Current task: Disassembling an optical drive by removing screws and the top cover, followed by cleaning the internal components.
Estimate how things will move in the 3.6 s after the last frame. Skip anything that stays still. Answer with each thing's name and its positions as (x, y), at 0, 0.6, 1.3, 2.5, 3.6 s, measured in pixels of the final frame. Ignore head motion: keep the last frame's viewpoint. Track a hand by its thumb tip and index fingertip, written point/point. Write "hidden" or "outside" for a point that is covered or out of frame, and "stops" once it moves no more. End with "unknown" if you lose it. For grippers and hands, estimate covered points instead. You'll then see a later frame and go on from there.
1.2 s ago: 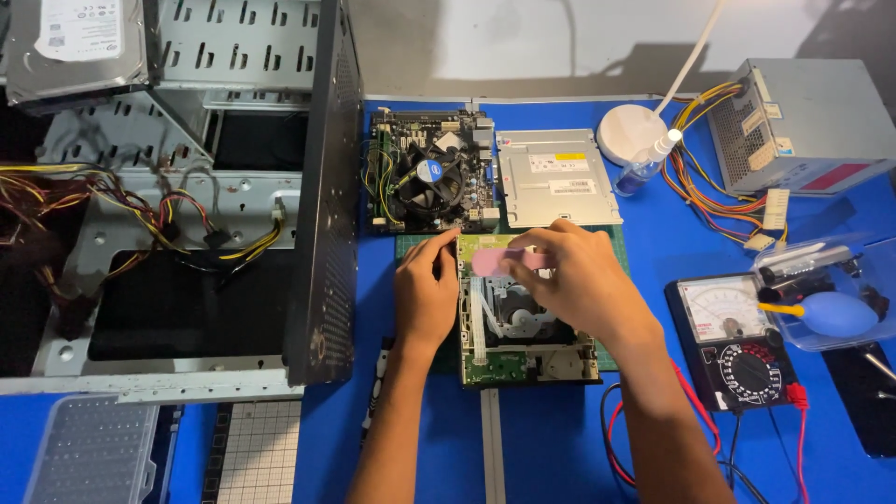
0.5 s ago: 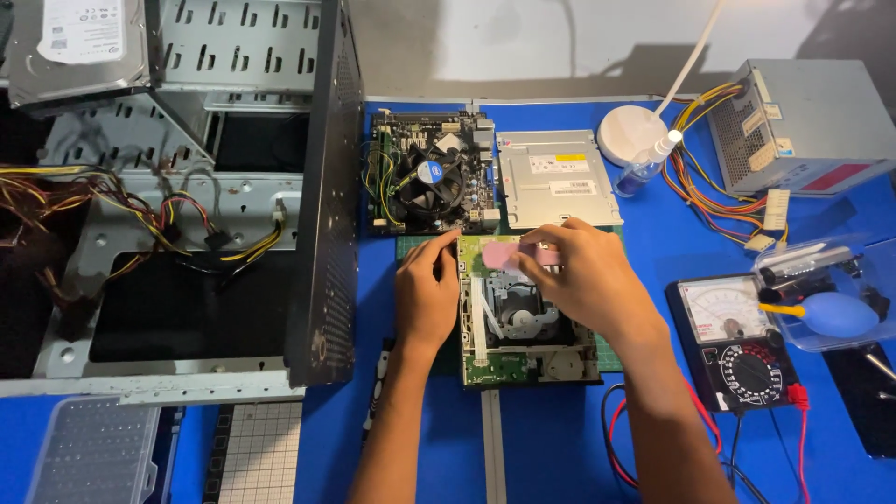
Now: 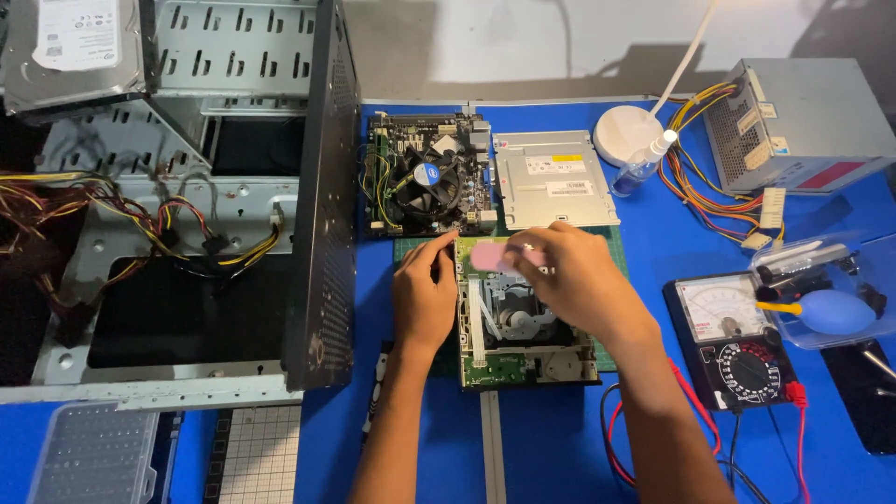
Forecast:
pink cleaning brush: (503, 258) (493, 257) (486, 255) stops
right hand: (514, 261)/(504, 248) (517, 259)/(496, 243) (506, 261)/(487, 245) (509, 268)/(493, 231) (503, 266)/(486, 227)

